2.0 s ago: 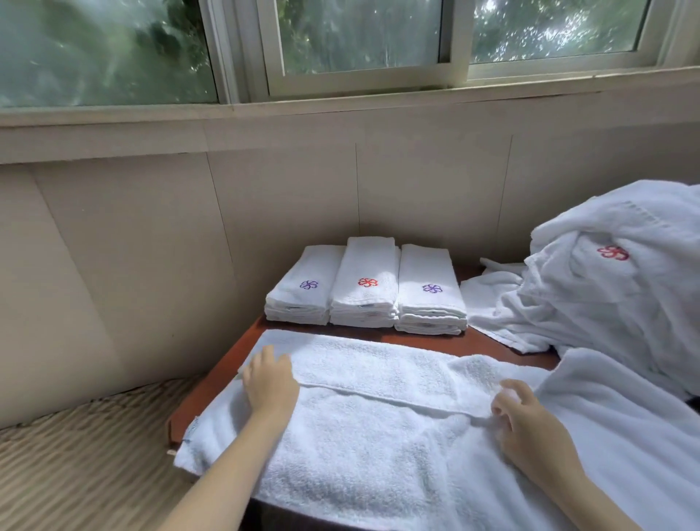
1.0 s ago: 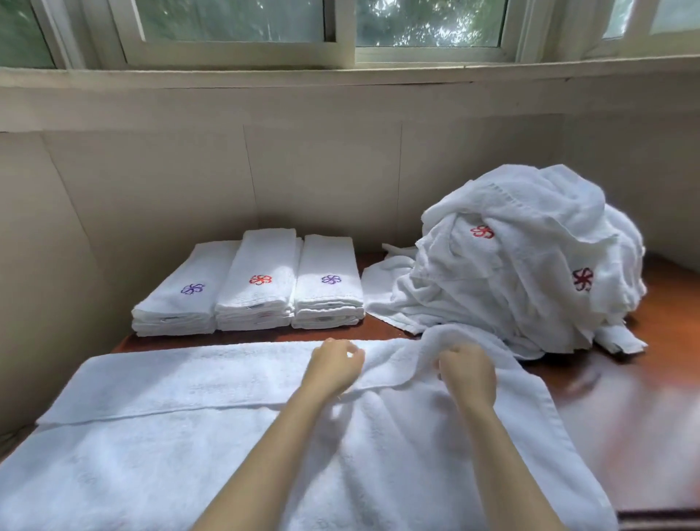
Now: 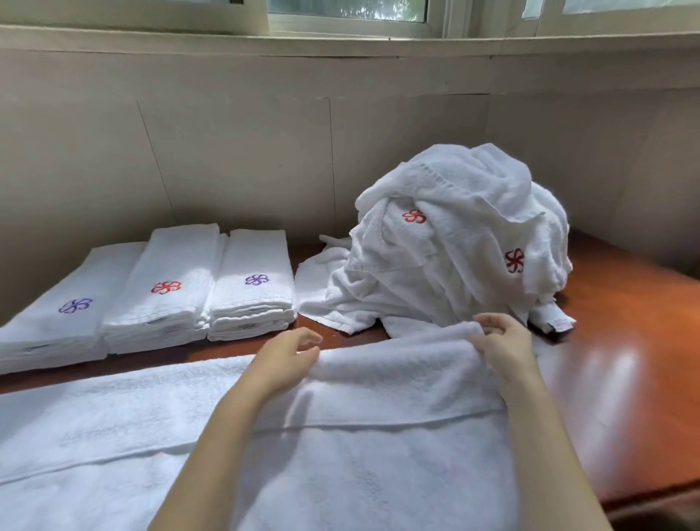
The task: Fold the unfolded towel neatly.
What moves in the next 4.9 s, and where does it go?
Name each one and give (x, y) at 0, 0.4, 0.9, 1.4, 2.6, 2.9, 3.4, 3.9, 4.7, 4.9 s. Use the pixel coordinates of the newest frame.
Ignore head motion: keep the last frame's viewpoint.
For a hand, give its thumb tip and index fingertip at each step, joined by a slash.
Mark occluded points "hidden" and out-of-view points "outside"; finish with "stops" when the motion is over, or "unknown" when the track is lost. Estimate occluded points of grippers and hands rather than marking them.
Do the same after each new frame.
white towel with purple flower emblem: (273, 443) (247, 452) (233, 465) (195, 468) (180, 442) (175, 448) (212, 432) (247, 437) (181, 425) (186, 398)
left hand: (316, 345)/(323, 335) (278, 389)/(250, 351) (154, 404)/(146, 377) outside outside outside outside (20, 465)/(7, 422) outside outside
right hand: (470, 337)/(471, 318) (465, 336)/(476, 317) (274, 376)/(276, 353) (172, 406)/(178, 386) (199, 389)/(206, 385) (193, 413)/(188, 418) (200, 362)/(219, 357) (284, 395)/(294, 380) (194, 406)/(202, 417) (219, 347)/(223, 354)

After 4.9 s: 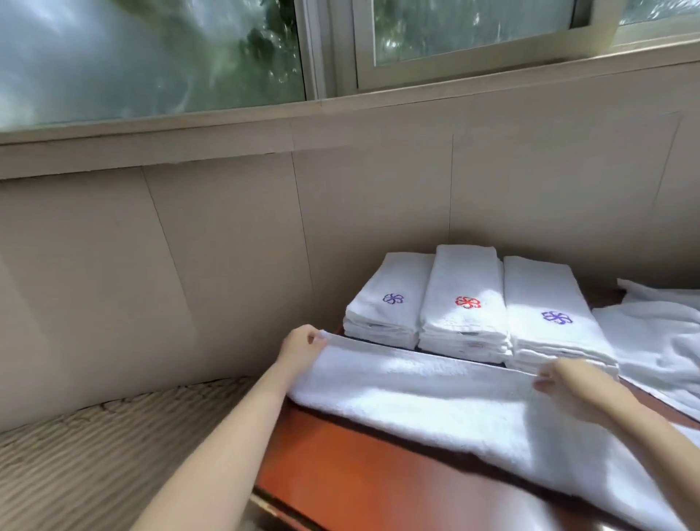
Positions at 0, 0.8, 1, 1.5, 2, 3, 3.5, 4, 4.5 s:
white towel with purple flower emblem: (503, 422) (547, 436) (576, 456) (569, 507) (575, 513) (558, 497) (530, 480) (520, 474) (525, 469)
left hand: (323, 338)/(324, 344) (492, 380)/(480, 373) (498, 390)/(491, 379) (516, 422)/(520, 416) (656, 471)/(657, 482) (423, 385)/(424, 382) (431, 370)/(427, 370) (415, 363)/(400, 356) (325, 383)/(303, 387)
right hand: (537, 382)/(553, 394) (564, 400)/(591, 397) (679, 457)/outside outside outside (558, 424)/(545, 424) (560, 423)/(559, 421) (460, 450)/(459, 406) (461, 451)/(457, 416)

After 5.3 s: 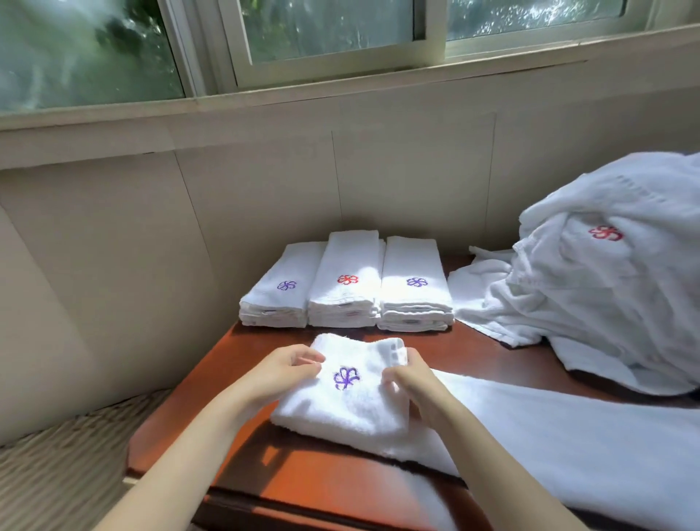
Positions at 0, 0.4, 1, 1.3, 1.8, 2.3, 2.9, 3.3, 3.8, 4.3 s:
white towel with purple flower emblem: (448, 416) (478, 428) (528, 435) (586, 451) (585, 449) (589, 451) (560, 465) (536, 457) (437, 254) (419, 272)
left hand: (319, 367)/(328, 362) (335, 361)/(344, 356) (494, 382)/(504, 375) (509, 384)/(505, 365) (530, 407)/(509, 386) (494, 407)/(437, 378) (420, 374)/(385, 366) (420, 379)/(427, 361) (388, 209)/(379, 173) (390, 270)/(386, 253)
right hand: (388, 382)/(385, 364) (404, 372)/(393, 366) (662, 440)/(657, 406) outside outside outside (562, 420)/(585, 414) (534, 390)/(490, 362) (453, 219)/(445, 186) (432, 248)/(431, 245)

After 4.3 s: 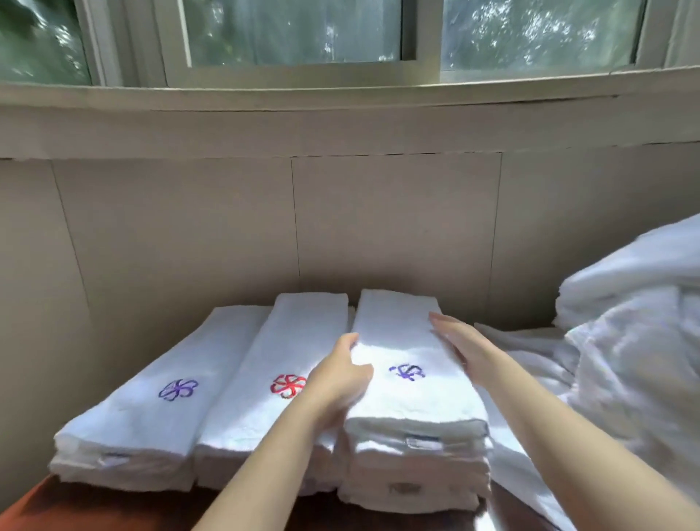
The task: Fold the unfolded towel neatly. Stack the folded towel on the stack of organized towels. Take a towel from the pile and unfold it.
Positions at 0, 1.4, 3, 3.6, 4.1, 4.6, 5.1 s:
left hand: (365, 366)/(359, 333) (368, 440)/(384, 410) outside/(419, 519) outside outside outside outside
right hand: (429, 327)/(425, 320) (469, 423)/(457, 409) outside/(531, 499) outside outside outside outside

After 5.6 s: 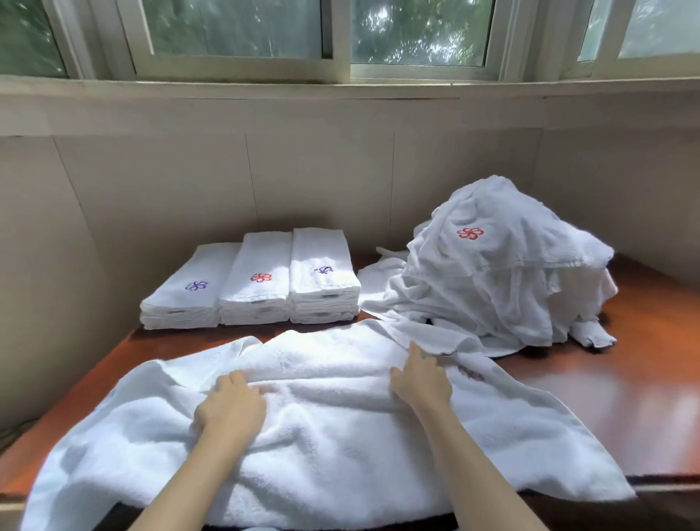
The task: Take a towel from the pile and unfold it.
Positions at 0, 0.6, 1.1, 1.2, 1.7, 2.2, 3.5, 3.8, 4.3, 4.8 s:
white towel with red flower emblem: (328, 422) (312, 422) (297, 399) (298, 394) (294, 390) (300, 409) (360, 387) (352, 385) (342, 390) (331, 389)
left hand: (252, 382)/(237, 372) (221, 363)/(203, 349) (120, 359)/(115, 359) (113, 354)/(98, 358) (76, 351)/(93, 340) (62, 401)/(68, 418) (407, 335)/(378, 365) (420, 375)/(391, 380) (365, 361)/(358, 345) (327, 360)/(312, 343)
right hand: (395, 364)/(416, 341) (320, 358)/(320, 358) (343, 333)/(345, 332) (349, 321)/(352, 319) (355, 336)/(354, 326) (358, 368)/(356, 371) (435, 322)/(429, 330) (484, 324)/(481, 331) (454, 336)/(447, 342) (485, 341)/(492, 346)

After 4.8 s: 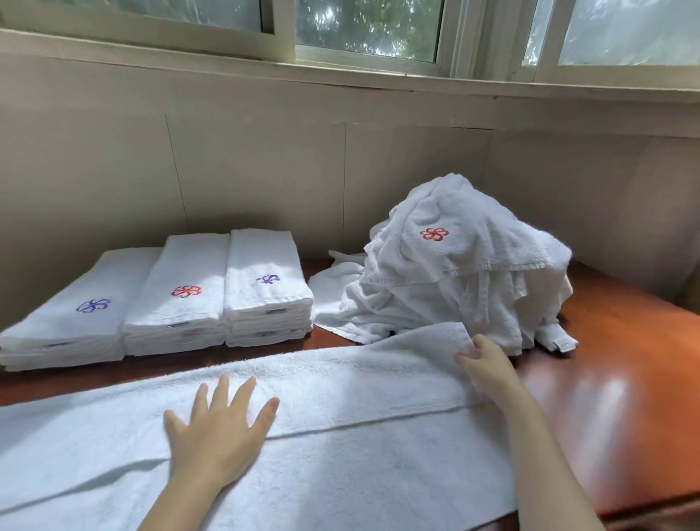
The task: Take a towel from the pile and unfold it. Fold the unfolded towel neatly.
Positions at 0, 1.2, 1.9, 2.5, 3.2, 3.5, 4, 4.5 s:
white towel with red flower emblem: (279, 438) (283, 457) (254, 464) (248, 443) (212, 442) (198, 453) (210, 400) (226, 399)
left hand: (273, 397)/(253, 373) (292, 452)/(280, 389) (116, 412)/(92, 391) outside outside outside outside outside
right hand: (455, 355)/(464, 360) (511, 368)/(512, 375) (270, 406)/(277, 376) (307, 368)/(298, 367) (112, 485)/(118, 466) outside (229, 353)/(237, 360) (213, 355)/(238, 362)

